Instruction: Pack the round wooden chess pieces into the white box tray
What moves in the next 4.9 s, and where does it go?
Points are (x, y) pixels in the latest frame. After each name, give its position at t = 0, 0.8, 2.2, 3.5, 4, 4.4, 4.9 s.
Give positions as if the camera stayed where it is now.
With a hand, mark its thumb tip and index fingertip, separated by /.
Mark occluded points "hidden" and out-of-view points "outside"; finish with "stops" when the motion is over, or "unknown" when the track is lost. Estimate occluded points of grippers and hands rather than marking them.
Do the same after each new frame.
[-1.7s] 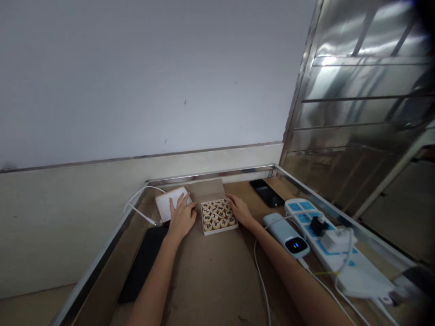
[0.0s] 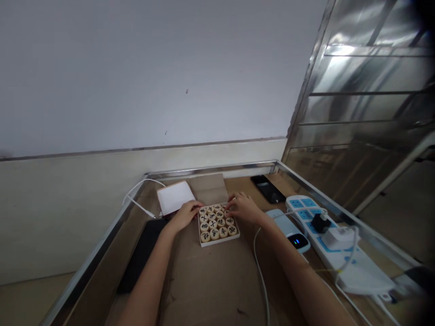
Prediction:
round wooden chess piece: (228, 215) (239, 206) (242, 204) stops
right hand: (226, 215)/(226, 211) (237, 203)/(240, 201) (230, 239)/(225, 230) (221, 213)/(215, 209) (220, 209)/(220, 203) (228, 202)/(228, 200) (236, 204)/(228, 198)

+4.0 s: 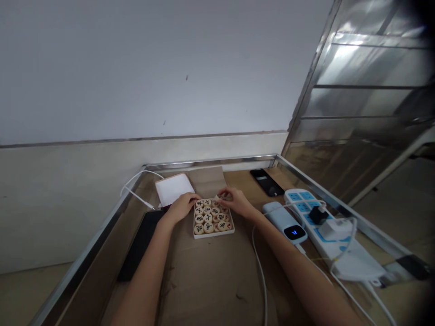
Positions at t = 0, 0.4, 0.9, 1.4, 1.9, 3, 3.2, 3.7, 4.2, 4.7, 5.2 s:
round wooden chess piece: (218, 197) hidden hidden hidden (238, 189) stops
round wooden chess piece: (215, 211) (215, 211) (215, 211) (215, 211) (215, 211) (218, 187) hidden hidden hidden hidden (239, 195)
round wooden chess piece: (219, 216) (219, 216) (219, 216) (219, 216) (219, 216) hidden hidden (211, 211) (224, 193) (232, 195) hidden
right hand: (219, 201)/(219, 195) (227, 194)/(227, 192) (235, 196)/(227, 191) (241, 195)/(233, 184) (253, 243)/(251, 251) (222, 189)/(216, 188) (220, 189)/(217, 188) (209, 213)/(208, 206) (223, 194)/(222, 191) (234, 195)/(233, 195) (214, 220)/(210, 216)

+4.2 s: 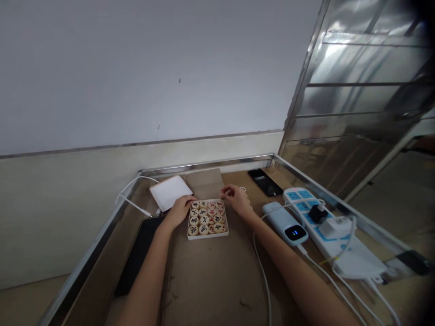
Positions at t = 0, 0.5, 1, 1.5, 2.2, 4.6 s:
left hand: (193, 201)/(198, 202) (193, 201)/(199, 202) (193, 201)/(198, 203) (194, 202)/(198, 203) (193, 202)/(198, 202) (234, 205)/(236, 197)
right hand: (222, 197)/(221, 194) (234, 197)/(232, 197) (214, 225)/(209, 220) (218, 223)/(214, 216) (220, 204)/(221, 201) unknown

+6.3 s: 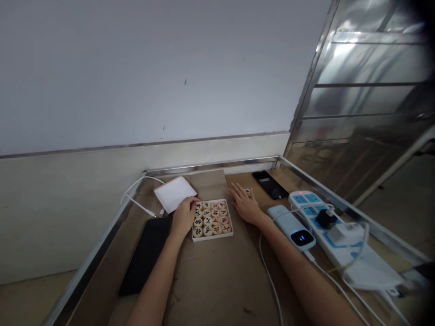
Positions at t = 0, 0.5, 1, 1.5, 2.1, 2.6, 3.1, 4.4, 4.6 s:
round wooden chess piece: (206, 206) (206, 206) (211, 207) (224, 194) (236, 194) (246, 194) hidden hidden hidden
round wooden chess piece: (207, 221) (207, 221) (207, 221) (207, 221) (207, 221) (217, 209) (240, 193) (243, 197) (244, 198)
right hand: (236, 202)/(229, 190) (237, 199)/(225, 190) (217, 211)/(210, 205) (225, 199)/(220, 192) (227, 204)/(219, 201) (218, 210)/(214, 201) (240, 200)/(234, 198) (232, 206)/(228, 206) (212, 236)/(206, 228)

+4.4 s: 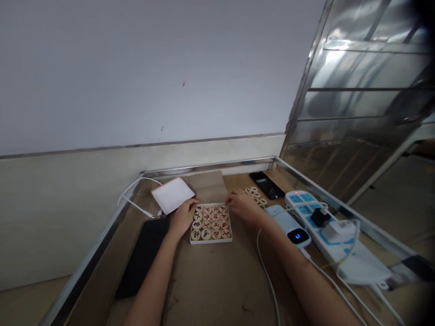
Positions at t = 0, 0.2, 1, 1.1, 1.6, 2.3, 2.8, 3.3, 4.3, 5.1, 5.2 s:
white box tray: (211, 224) (210, 224) (211, 223) (211, 223) (213, 227) (217, 232) stops
round wooden chess piece: (206, 235) (206, 234) (241, 208) (243, 208) (248, 206) (248, 206) hidden hidden hidden hidden hidden
round wooden chess piece: (200, 209) (200, 209) (200, 209) (200, 209) (200, 209) (209, 214) (228, 197) (236, 194) hidden hidden hidden
round wooden chess piece: (204, 220) (204, 220) (204, 220) (204, 220) (204, 220) (204, 220) (204, 220) (204, 220) (221, 207) hidden hidden
left hand: (194, 205)/(201, 205) (195, 205)/(201, 205) (195, 205)/(201, 205) (195, 205)/(201, 205) (199, 206)/(204, 207) (203, 210)/(207, 207) (206, 210)/(209, 208) (202, 209)/(205, 208) stops
right hand: (230, 206)/(226, 206) (211, 236)/(204, 228) (241, 210)/(239, 207) (245, 208)/(241, 206) (215, 218)/(208, 213) (210, 220)/(206, 213) (227, 198)/(224, 195) (237, 196)/(234, 195) (221, 208)/(219, 201) (204, 236)/(197, 232) (208, 226)/(203, 225)

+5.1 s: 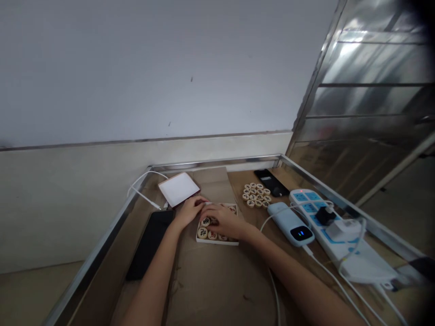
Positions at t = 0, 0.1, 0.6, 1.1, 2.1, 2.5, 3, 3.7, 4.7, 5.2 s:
round wooden chess piece: (205, 222) (210, 218) (217, 206) (238, 199) hidden hidden hidden hidden hidden hidden
round wooden chess piece: (203, 233) (203, 233) (203, 233) (203, 233) (202, 233) (209, 215) (243, 193) hidden hidden hidden
round wooden chess piece with red character: hidden hidden hidden (231, 212) (231, 212) (231, 212) (231, 212) (228, 207) (233, 194) hidden
right hand: (207, 228)/(201, 224) (211, 219)/(206, 218) (217, 209)/(211, 207) (235, 198)/(234, 199) (209, 235)/(200, 231) (209, 220)/(207, 211) (242, 191)/(240, 190) (225, 206)/(226, 205) (233, 193)/(231, 192) (234, 196)/(230, 196)

